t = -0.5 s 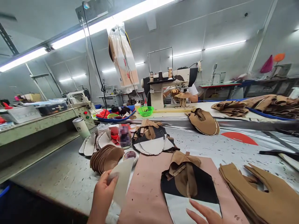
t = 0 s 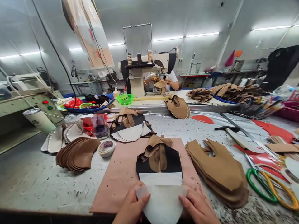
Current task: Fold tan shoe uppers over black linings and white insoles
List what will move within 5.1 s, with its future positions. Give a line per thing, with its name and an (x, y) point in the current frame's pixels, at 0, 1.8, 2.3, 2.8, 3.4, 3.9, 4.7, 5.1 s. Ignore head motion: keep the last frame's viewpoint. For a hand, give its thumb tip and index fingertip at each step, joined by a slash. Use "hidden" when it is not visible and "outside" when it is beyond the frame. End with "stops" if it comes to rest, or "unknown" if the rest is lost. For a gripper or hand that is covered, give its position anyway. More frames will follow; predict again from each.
white toe insole piece: (163, 203) (167, 174) (167, 174) hidden hidden hidden hidden hidden
tan shoe upper: (220, 167) (215, 161) (184, 162) (163, 186) (163, 188) (163, 188) (156, 180) (152, 182)
right hand: (179, 194)/(180, 203) (217, 172)/(216, 169) (195, 187)/(192, 188) (180, 194)/(172, 184) (173, 184)/(170, 179) (173, 185)/(170, 172) (178, 168)/(182, 167) (177, 167)/(164, 160)

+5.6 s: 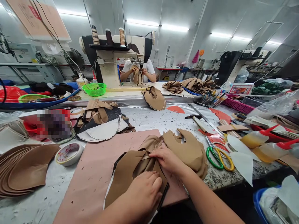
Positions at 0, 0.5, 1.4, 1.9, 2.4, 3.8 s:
tan shoe upper: (131, 180) (133, 178) (145, 192) (142, 195) (144, 196) (150, 178)
black lining with white toe and tan straps: (146, 163) (153, 156) (107, 170) (120, 190) (123, 192) (130, 168)
left hand: (161, 197)/(162, 189) (163, 192)/(165, 174) (141, 208)/(146, 187) (140, 211)/(132, 180) (142, 211)/(133, 179) (139, 181)/(138, 160)
right hand: (158, 157)/(148, 156) (167, 159)/(157, 155) (135, 169)/(131, 169) (131, 165)/(130, 166) (126, 170)/(127, 168) (144, 154)/(144, 151)

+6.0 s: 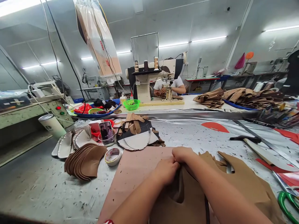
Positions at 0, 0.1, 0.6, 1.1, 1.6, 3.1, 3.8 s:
tan shoe upper: (182, 202) (182, 203) (176, 203) (178, 203) (185, 207) (175, 203) (178, 201)
left hand: (176, 169)/(179, 168) (177, 170)/(179, 169) (169, 167)/(172, 164) (169, 167)/(171, 169) (177, 187)/(174, 173) (159, 173)/(159, 164) (163, 177)/(162, 174)
right hand: (179, 162)/(175, 160) (179, 162)/(175, 160) (178, 165)/(176, 159) (176, 165)/(174, 163) (178, 167)/(173, 166) (177, 165)/(173, 166) (169, 175)/(165, 176)

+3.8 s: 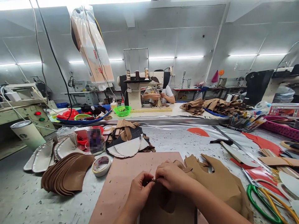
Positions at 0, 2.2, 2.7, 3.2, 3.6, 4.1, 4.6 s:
tan shoe upper: (169, 208) (168, 119) stops
black lining with white toe and tan straps: (126, 138) (148, 164) (151, 167) (154, 171) (152, 175) stops
white toe insole piece: (238, 156) (238, 156) (237, 145) (231, 140) (160, 221) (156, 215) (154, 209)
left hand: (154, 182)/(153, 180) (157, 192)/(161, 179) unknown
right hand: (160, 181)/(156, 182) (183, 204)/(174, 202) (236, 157)/(239, 155) (234, 146)/(240, 144) (174, 210)/(176, 218) (172, 209)/(181, 216) outside/(156, 209)

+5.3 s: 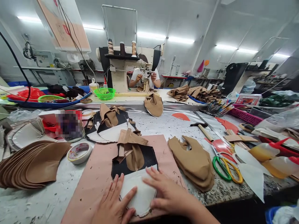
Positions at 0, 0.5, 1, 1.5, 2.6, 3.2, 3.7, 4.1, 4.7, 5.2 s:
black lining with white toe and tan straps: (135, 161) (135, 161) (135, 161) (135, 161) (135, 161) (135, 161) (135, 161) (132, 151) (133, 163) (136, 159)
white toe insole piece: (139, 192) (149, 188) (149, 188) (149, 188) hidden hidden hidden hidden hidden hidden
tan shoe upper: (192, 160) (192, 154) (200, 147) (157, 158) (135, 183) (135, 183) (132, 176) (130, 175) (126, 187) (125, 183)
right hand: (152, 202)/(145, 175) (193, 166)/(192, 163) (216, 149)/(208, 146) (162, 181)/(159, 171) (150, 178)/(148, 177) (150, 180)/(148, 171) (151, 155)/(151, 156) (150, 157)/(152, 155) (150, 157)/(141, 159) (150, 153)/(142, 153)

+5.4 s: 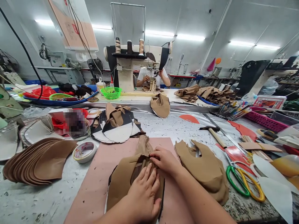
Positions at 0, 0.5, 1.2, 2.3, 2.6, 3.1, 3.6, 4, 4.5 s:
black lining with white toe and tan straps: (143, 163) (143, 160) (144, 159) (116, 161) (110, 194) (113, 192) (119, 186) (114, 183) (114, 179)
tan shoe upper: (130, 187) (130, 186) (130, 184) (143, 204) (143, 204) (141, 200) (143, 196) (143, 193) (145, 189)
left hand: (164, 200)/(160, 175) (166, 201)/(160, 176) (165, 201)/(160, 177) outside/(136, 197) outside/(132, 192) (123, 197)/(125, 182) (122, 195)/(127, 175) (120, 195)/(128, 172) (118, 196)/(128, 170)
right hand: (152, 157)/(148, 156) (150, 156)/(147, 153) (151, 155)/(150, 157) (123, 182)/(118, 182) (121, 176)/(117, 177) (133, 165)/(127, 163) (135, 159)/(131, 160) (126, 161)/(127, 163) (134, 164)/(129, 163)

